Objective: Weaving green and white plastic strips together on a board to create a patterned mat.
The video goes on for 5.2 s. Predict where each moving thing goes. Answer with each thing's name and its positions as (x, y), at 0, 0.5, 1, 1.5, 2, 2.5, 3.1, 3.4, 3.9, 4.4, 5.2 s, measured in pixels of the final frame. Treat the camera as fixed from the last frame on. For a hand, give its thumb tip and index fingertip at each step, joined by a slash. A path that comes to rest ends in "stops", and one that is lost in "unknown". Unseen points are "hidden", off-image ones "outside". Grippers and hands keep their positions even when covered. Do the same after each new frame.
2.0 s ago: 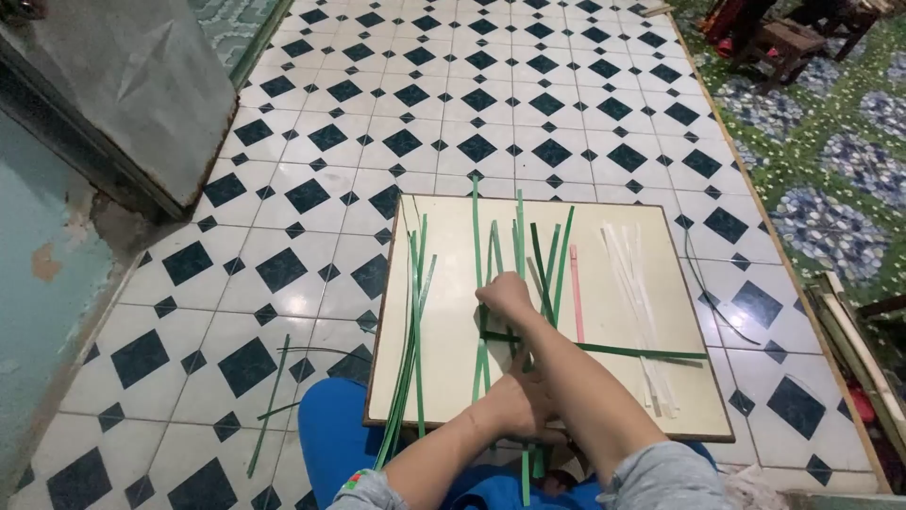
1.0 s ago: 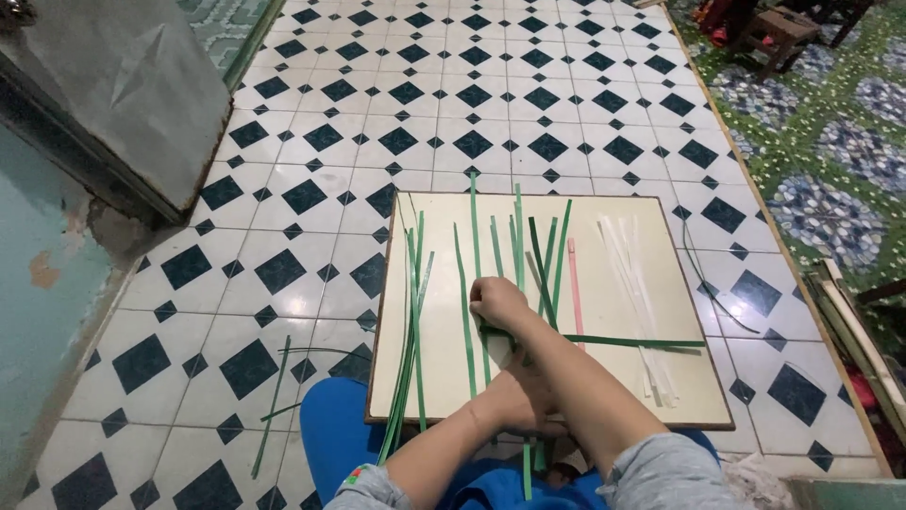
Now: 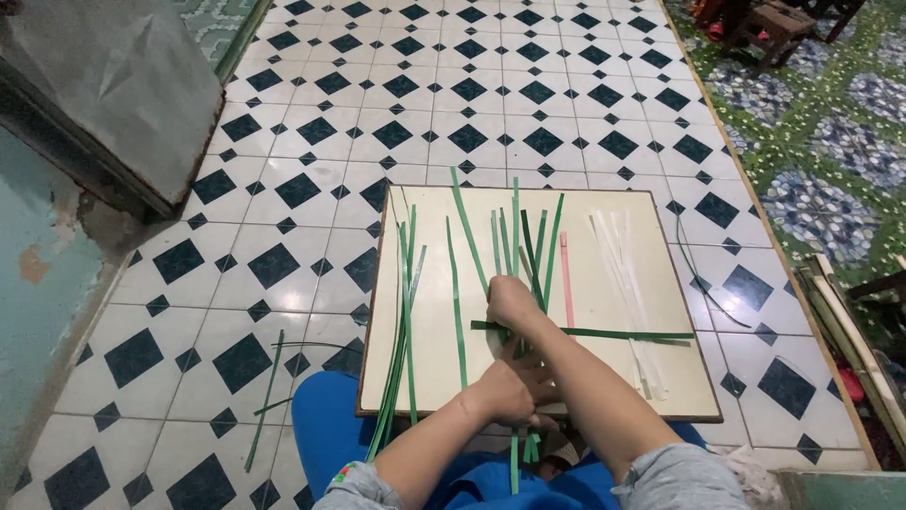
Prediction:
green plastic strip: (457, 302) (457, 302) (457, 302) (451, 305) (457, 303) (472, 290) (480, 298) (483, 300) (480, 307) stops
long green plastic strip: (490, 297) (494, 298) (509, 292) stops
left hand: (554, 427)/(561, 393) (568, 431)/(577, 377) (567, 433)/(565, 396) (533, 413)/(553, 378) (561, 413)/(574, 365) (562, 431)/(581, 385) (548, 422)/(515, 406) (565, 428)/(522, 408) (557, 435)/(576, 391) (550, 431)/(572, 388) (546, 429)/(565, 388)
right hand: (501, 312)/(493, 311) (487, 319)/(490, 313) (477, 304)/(474, 298) (450, 309)/(459, 307) (467, 308)/(467, 306) (473, 299)/(472, 298) (483, 311)/(481, 300) (487, 312)/(485, 298) (597, 329)/(580, 319) (587, 324)/(580, 322) (594, 350)/(591, 344)

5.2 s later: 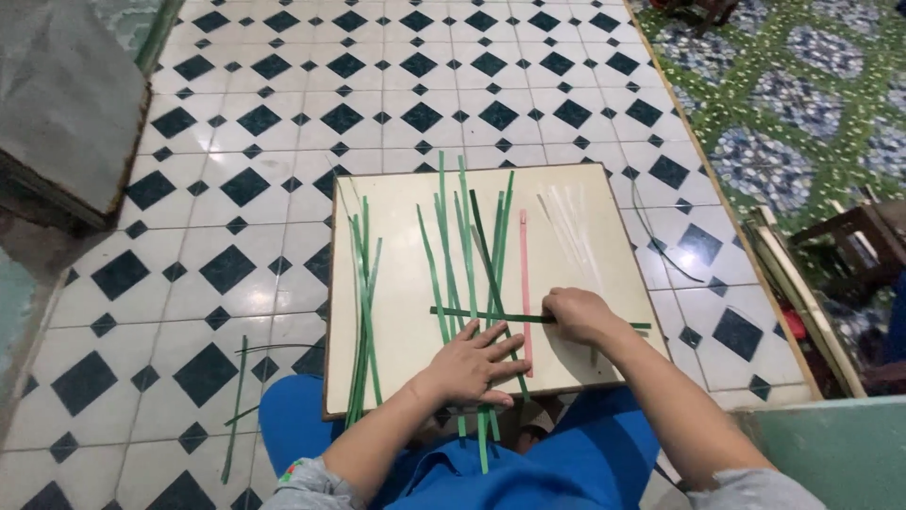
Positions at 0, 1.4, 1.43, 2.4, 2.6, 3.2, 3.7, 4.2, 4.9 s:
dark green plastic strip: (541, 319) (508, 320) stops
pink plastic strip: (525, 289) (544, 290) (548, 290) (573, 269) stops
dark green plastic strip: (495, 290) (495, 290) (495, 290) (497, 292) (514, 287) (518, 286) stops
right hand: (556, 325)/(553, 319) (537, 313)/(538, 311) (538, 313)/(541, 311) (484, 273)/(494, 265) (508, 269)/(516, 263) (515, 256)/(516, 241) (488, 271)/(502, 279) (487, 275)/(494, 290) (464, 272)/(476, 277)

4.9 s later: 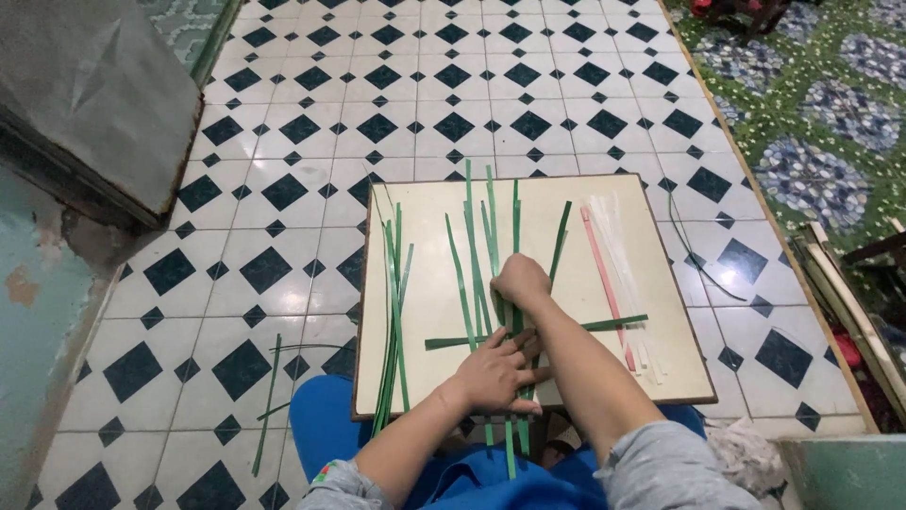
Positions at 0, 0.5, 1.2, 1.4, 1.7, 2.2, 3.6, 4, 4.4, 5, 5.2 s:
long green plastic strip: hidden hidden hidden hidden hidden hidden hidden hidden hidden (506, 232) (632, 202)
left hand: (543, 415)/(559, 372) (544, 410)/(556, 374) (546, 409)/(554, 373) (544, 407)/(558, 373) (543, 408)/(556, 374) (542, 408)/(537, 377) (541, 404)/(537, 374) (549, 411)/(544, 373) (539, 412)/(551, 370) stops
right hand: (495, 282)/(507, 287) (495, 286)/(489, 284) (504, 299)/(498, 292) (529, 290)/(529, 286) (512, 299)/(513, 293) (505, 304)/(507, 294) (512, 305)/(516, 291) (510, 310)/(508, 289) (429, 334)/(435, 331) (493, 232)/(497, 229) (612, 219)/(616, 197)

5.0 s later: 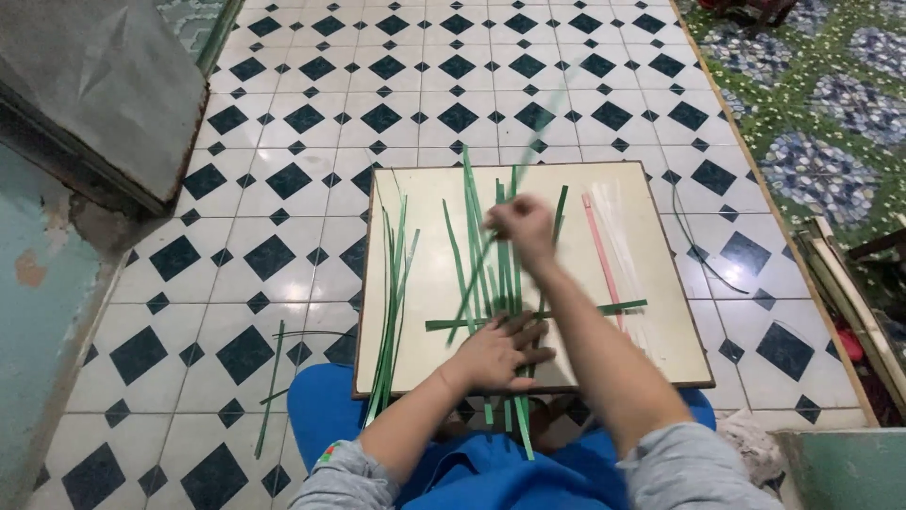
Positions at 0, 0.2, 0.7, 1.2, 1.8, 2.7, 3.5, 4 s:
long green plastic strip: (504, 213) (629, 181) (685, 314) (689, 258) (598, 287) (501, 216) (501, 223) (520, 232)
green plastic strip: (517, 279) (517, 279) (517, 279) (517, 279) (517, 279) (517, 279) (501, 265) (518, 261)
right hand: (491, 212)/(496, 210) (609, 198)/(614, 177) (667, 312)/(657, 300) (647, 266)/(650, 276) (574, 275)/(566, 260) (492, 215)/(496, 215) (492, 218)/(496, 222) (504, 235)/(519, 237)

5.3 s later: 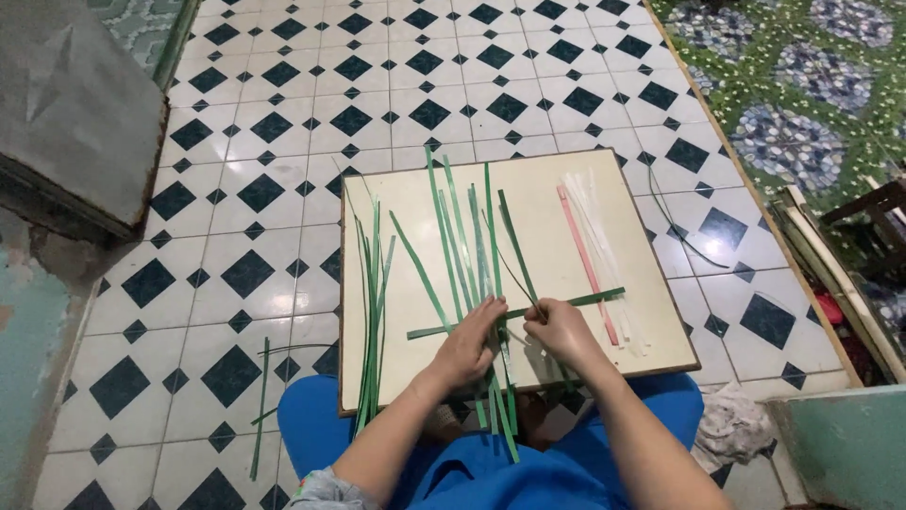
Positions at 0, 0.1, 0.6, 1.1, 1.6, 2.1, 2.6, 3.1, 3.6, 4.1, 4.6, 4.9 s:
long green plastic strip: (544, 317) (526, 343) (523, 345) (523, 348) (524, 338) (517, 333) (530, 387) (524, 418) (517, 424) (513, 419) (516, 421) (522, 421)
left hand: (490, 348)/(507, 306) (486, 346)/(502, 301) (498, 341)/(509, 304) (498, 336)/(505, 304) (498, 333)/(506, 304) (490, 328)/(500, 311) (476, 402)/(476, 393) (480, 425)/(496, 408) (482, 384)/(488, 368) (490, 389)/(494, 358) (483, 388)/(494, 351) (494, 381)/(512, 345)
right hand: (523, 329)/(522, 325) (510, 348)/(515, 339) (493, 358)/(506, 339) (486, 350)/(501, 332) (490, 339)/(498, 320) (488, 337)/(503, 324) (515, 390)/(517, 388) (504, 434)/(520, 444) (497, 427)/(510, 440) (497, 414)/(500, 435) (500, 417)/(509, 431) (504, 414)/(521, 431)

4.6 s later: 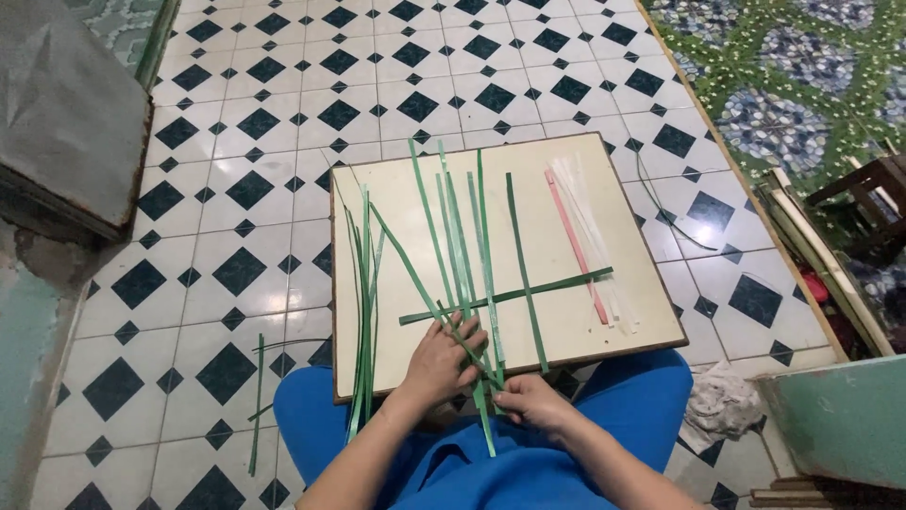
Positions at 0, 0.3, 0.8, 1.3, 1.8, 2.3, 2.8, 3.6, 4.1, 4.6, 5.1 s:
dark green plastic strip: (525, 271) (525, 271) (525, 271) (525, 271) (525, 271) (510, 277) (512, 286) (498, 289) stops
long green plastic strip: (510, 397) (515, 397) (518, 392) (519, 388) (602, 296) (548, 334) (539, 355) (561, 346) (629, 260) (629, 242) (591, 251)
left hand: (476, 367)/(486, 331) (486, 359)/(503, 324) (497, 369)/(503, 329) (501, 365)/(503, 318) (512, 368)/(510, 319) stops
right hand: (494, 395)/(502, 407) (498, 392)/(514, 407) (503, 388)/(521, 408) (504, 392)/(515, 405) (596, 287)/(586, 321) (521, 328)/(521, 299) (507, 348)/(510, 315) (512, 337)/(510, 327) (585, 242)/(579, 237) (584, 235)/(576, 245) (542, 233)/(538, 227)

